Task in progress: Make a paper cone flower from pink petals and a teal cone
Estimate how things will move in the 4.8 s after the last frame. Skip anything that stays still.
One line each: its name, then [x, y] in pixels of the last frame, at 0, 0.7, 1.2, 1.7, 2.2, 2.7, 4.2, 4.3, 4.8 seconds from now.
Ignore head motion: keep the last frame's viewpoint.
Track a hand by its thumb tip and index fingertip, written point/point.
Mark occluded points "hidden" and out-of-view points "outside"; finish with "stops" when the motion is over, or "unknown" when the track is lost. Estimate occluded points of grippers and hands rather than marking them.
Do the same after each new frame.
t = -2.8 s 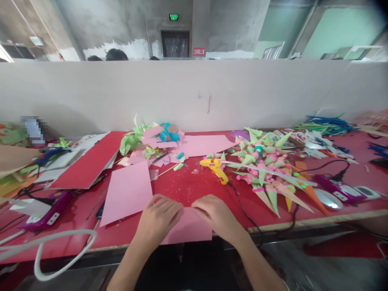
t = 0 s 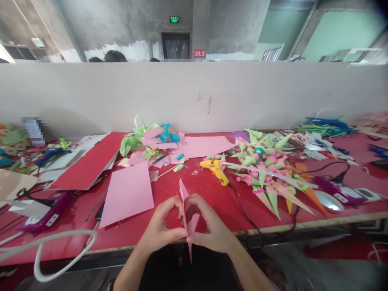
pink folding paper: [187, 217] [189, 214] [190, 205] [184, 223] [180, 228] [184, 235] [181, 223] [182, 222] [191, 209]
left hand: [188, 232]/[183, 216] [180, 218]/[183, 203] [146, 197]/[147, 191] [162, 201]/[173, 190] [165, 193]/[167, 204] [168, 193]/[163, 210] [157, 191]/[156, 208] [157, 191]/[158, 205] [156, 199]/[157, 199]
right hand: [183, 238]/[184, 214] [193, 221]/[188, 196] [208, 198]/[201, 197] [193, 214]/[185, 217] [194, 211]/[188, 216] [203, 198]/[204, 215] [201, 198]/[203, 213] [201, 197]/[205, 212] [213, 190]/[211, 200]

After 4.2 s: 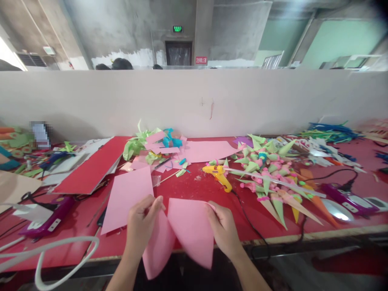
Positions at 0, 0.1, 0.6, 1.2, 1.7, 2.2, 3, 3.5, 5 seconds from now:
pink folding paper: [185, 231] [186, 230] [195, 217] [196, 217] [229, 206] [208, 220] [208, 213] [204, 212] [203, 212]
pink half sheet of paper: hidden hidden hidden hidden [143, 212] [167, 200] stops
left hand: [161, 198]/[159, 215] [160, 198]/[162, 212] [160, 205]/[160, 205] [151, 202]/[143, 224] [131, 197]/[132, 208] [156, 189]/[150, 172] [202, 237]/[200, 202] [203, 233]/[198, 197] [199, 239]/[202, 208]
right hand: [205, 205]/[207, 221] [206, 205]/[209, 220] [217, 197]/[215, 208] [214, 204]/[214, 219] [237, 196]/[231, 200] [214, 206]/[213, 203] [225, 219]/[221, 222] [205, 207]/[208, 212] [202, 204]/[205, 209]

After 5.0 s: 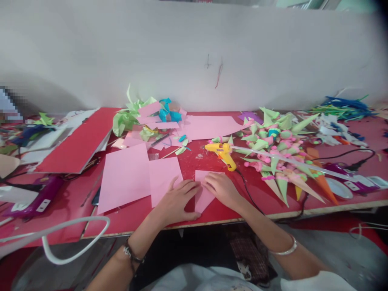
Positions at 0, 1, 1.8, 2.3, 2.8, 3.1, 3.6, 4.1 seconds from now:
pink folding paper: [204, 191] [204, 192] [208, 189] [207, 189] [208, 189] [209, 188] [210, 198] [207, 201]
left hand: [201, 217]/[203, 188] [194, 219]/[204, 196] [197, 223]/[203, 191] [193, 221]/[202, 191] [194, 221]/[202, 190] [198, 218]/[209, 195] [210, 229]/[217, 201] [200, 218]/[209, 212]
right hand: [203, 183]/[206, 187] [204, 183]/[206, 187] [209, 220]/[198, 219] [226, 202]/[213, 200] [236, 190]/[225, 183] [221, 207]/[212, 192] [227, 221]/[216, 202] [224, 216]/[209, 207]

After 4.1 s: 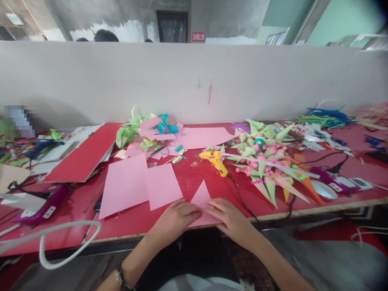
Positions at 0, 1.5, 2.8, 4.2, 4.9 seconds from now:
left hand: [195, 220]/[203, 215] [187, 217]/[184, 219] [184, 221]/[198, 213] [172, 230]/[186, 217] [189, 219]/[188, 218]
right hand: [217, 219]/[203, 210] [203, 214]/[203, 214] [207, 205]/[207, 206] [225, 217]/[214, 214] [196, 217]/[195, 221]

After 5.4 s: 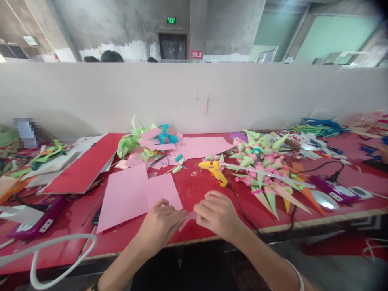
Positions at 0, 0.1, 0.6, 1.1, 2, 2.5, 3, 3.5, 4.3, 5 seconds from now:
pink folding paper: [190, 217] [194, 215] [193, 221] [204, 209] [186, 204] [189, 207] [188, 217] [188, 219] [185, 216] [177, 214]
left hand: [182, 214]/[185, 218] [173, 212]/[177, 215] [181, 207]/[183, 210] [157, 199]/[159, 203] [179, 196]/[173, 208] [174, 198]/[175, 202] [181, 193]/[181, 203] [180, 190]/[176, 203] [176, 191]/[173, 204] [167, 198]/[156, 213]
right hand: [202, 207]/[201, 215] [212, 200]/[210, 209] [191, 209]/[193, 215] [207, 197]/[209, 206] [188, 210]/[187, 201] [194, 196]/[193, 204] [191, 197]/[196, 209] [190, 197]/[192, 210] [187, 199]/[195, 214] [185, 201]/[198, 215]

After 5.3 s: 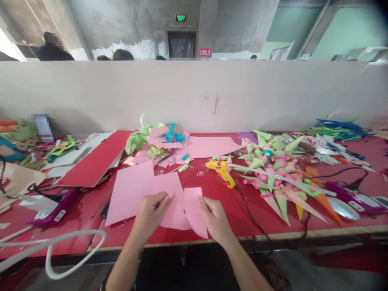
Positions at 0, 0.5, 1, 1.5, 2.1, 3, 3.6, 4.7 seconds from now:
pink folding paper: [179, 212] [174, 207] [174, 207] [182, 211] [196, 204] [195, 204] [195, 199] [197, 216]
small pink paper strip: [195, 212] [190, 200] [208, 193] [191, 206] [164, 195] [163, 151] [163, 131] [163, 131]
left hand: [170, 195]/[159, 208] [164, 192]/[156, 207] [163, 193]/[164, 198] [179, 200]/[186, 199] [171, 182]/[166, 195] unknown
right hand: [199, 197]/[210, 213] [196, 202]/[207, 215] [211, 196]/[211, 207] [194, 205]/[196, 217] [205, 211]/[198, 211] [208, 214]/[200, 211] [205, 209]/[201, 193] [215, 225]/[198, 209]

